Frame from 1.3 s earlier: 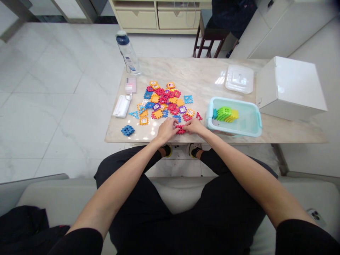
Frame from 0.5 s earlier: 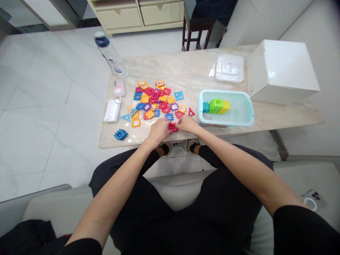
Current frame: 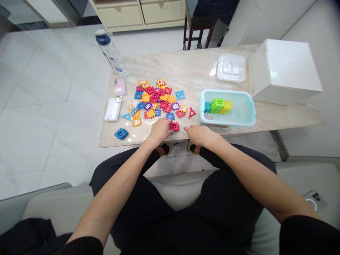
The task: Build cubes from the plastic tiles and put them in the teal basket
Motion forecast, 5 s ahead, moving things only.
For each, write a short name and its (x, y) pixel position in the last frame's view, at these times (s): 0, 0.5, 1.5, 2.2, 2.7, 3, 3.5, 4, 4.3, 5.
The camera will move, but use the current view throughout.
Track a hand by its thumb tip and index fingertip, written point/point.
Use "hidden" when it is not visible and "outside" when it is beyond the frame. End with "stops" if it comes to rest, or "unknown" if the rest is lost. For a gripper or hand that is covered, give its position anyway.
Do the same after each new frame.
small bunch of red tiles: (166, 107) (166, 107) (166, 107) (166, 107) (166, 107) (167, 107) (167, 109) (166, 106) (174, 92) (181, 108)
left hand: (173, 130)/(172, 124) (172, 131)/(172, 124) (173, 137)/(169, 124) (169, 107)/(164, 102) (166, 109)/(162, 102) (171, 112)/(165, 106) (168, 114)/(171, 106) (169, 111)/(167, 105) (187, 94)/(181, 94) (185, 110)/(182, 103)
right hand: (191, 134)/(187, 132) (187, 137)/(189, 132) (187, 139)/(189, 134) (188, 136)/(187, 132) (189, 139)/(189, 135) (190, 139)/(189, 135) (190, 138)/(188, 133) (191, 140)/(189, 136) (189, 111)/(186, 107) (176, 119)/(172, 95)

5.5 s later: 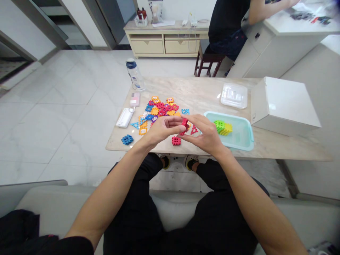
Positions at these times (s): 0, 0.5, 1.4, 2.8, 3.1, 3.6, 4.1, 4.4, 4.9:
small bunch of red tiles: (184, 126) (188, 124) (188, 123) (178, 138) hidden hidden hidden hidden hidden
left hand: (187, 129)/(187, 122) (190, 134)/(191, 127) (189, 133)/(186, 126) (175, 143)/(175, 137) (165, 134)/(166, 125) (158, 142)/(160, 134) (158, 145)/(161, 136) stops
right hand: (179, 134)/(178, 117) (184, 129)/(184, 116) (182, 132)/(185, 110) (182, 143)/(180, 134) (182, 143)/(181, 135) (181, 144)/(180, 137) (182, 145)/(181, 137) (179, 147)/(174, 136) (187, 147)/(181, 135)

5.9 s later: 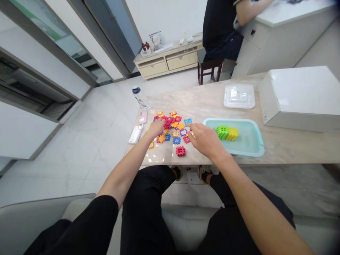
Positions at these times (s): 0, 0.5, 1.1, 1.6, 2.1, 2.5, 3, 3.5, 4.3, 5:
bunch of red square tiles: (167, 123) (167, 123) (170, 134) (173, 134) (175, 136) (175, 136) (186, 130) (183, 139) (178, 137) (185, 135)
left hand: (164, 128)/(165, 123) (166, 127)/(166, 124) (170, 137)/(169, 134) (173, 138)/(171, 139) (176, 140)/(172, 141) (173, 138)/(169, 138) (166, 145)/(164, 144) (174, 138)/(177, 145) (176, 139)/(175, 142) (186, 137)/(181, 139)
right hand: (189, 132)/(186, 126) (185, 133)/(184, 133) (176, 134)/(176, 134) (176, 132)/(179, 137) (178, 136)/(182, 142) (175, 135)/(178, 138) (186, 130)/(188, 135) (184, 139)/(184, 141) (178, 143)/(175, 130) (185, 138)/(183, 130)

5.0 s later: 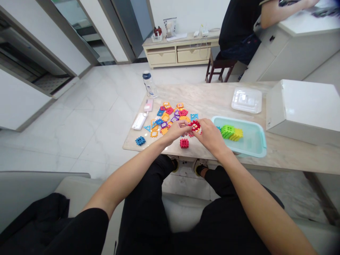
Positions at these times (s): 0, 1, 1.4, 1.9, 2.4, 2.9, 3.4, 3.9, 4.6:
bunch of red square tiles: (195, 127) (217, 121) (216, 121) (210, 122) (208, 122) (207, 123) (205, 127) (203, 126) (208, 127)
red square tile: (192, 132) (192, 132) (194, 131) (192, 130) (193, 121) (198, 122) (203, 127) hidden hidden
right hand: (193, 130)/(193, 122) (216, 128)/(217, 117) (216, 127)/(217, 117) (210, 128)/(211, 118) (208, 128)/(208, 118) (207, 130)/(206, 117) (206, 133)/(202, 123) (202, 132)/(201, 128) (205, 130)/(205, 118)

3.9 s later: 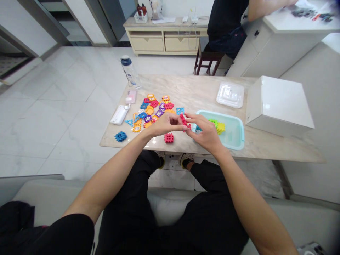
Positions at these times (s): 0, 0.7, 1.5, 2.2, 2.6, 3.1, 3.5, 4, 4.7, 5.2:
bunch of red square tiles: (185, 122) (189, 122) (189, 121) (190, 122) (190, 117) (180, 115) (166, 132) (168, 134) (169, 137) (169, 137)
left hand: (190, 130)/(181, 131) (192, 126)/(188, 123) (190, 127)/(190, 127) (190, 128)/(192, 123) (188, 118)/(184, 118) (178, 118)/(176, 118) (165, 135)/(162, 135) (166, 135)/(162, 134) (168, 139)/(163, 137) (167, 140)/(163, 137)
right hand: (184, 128)/(183, 123) (187, 126)/(187, 113) (185, 128)/(187, 114) (188, 127)/(190, 115) (190, 123)/(194, 110) (180, 118)/(181, 118) (170, 132)/(171, 137) (171, 133)/(173, 137) (172, 137)/(174, 140) (173, 138)/(175, 141)

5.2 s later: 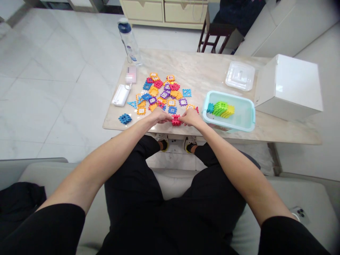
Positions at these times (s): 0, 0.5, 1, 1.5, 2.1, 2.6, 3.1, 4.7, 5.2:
left hand: (175, 122)/(170, 119) (175, 122)/(171, 119) (177, 123)/(173, 121) (178, 123)/(173, 121) (178, 123)/(173, 121) (178, 123)/(174, 122) (178, 119)/(174, 119) (175, 118)/(176, 116) (176, 116)/(178, 118)
right hand: (179, 120)/(181, 123) (179, 120)/(182, 123) (179, 121)/(182, 123) (179, 122)/(181, 124) (179, 122)/(181, 125) (179, 123)/(181, 125) (178, 118)/(180, 122) (181, 116)/(182, 112) (183, 113)/(184, 112)

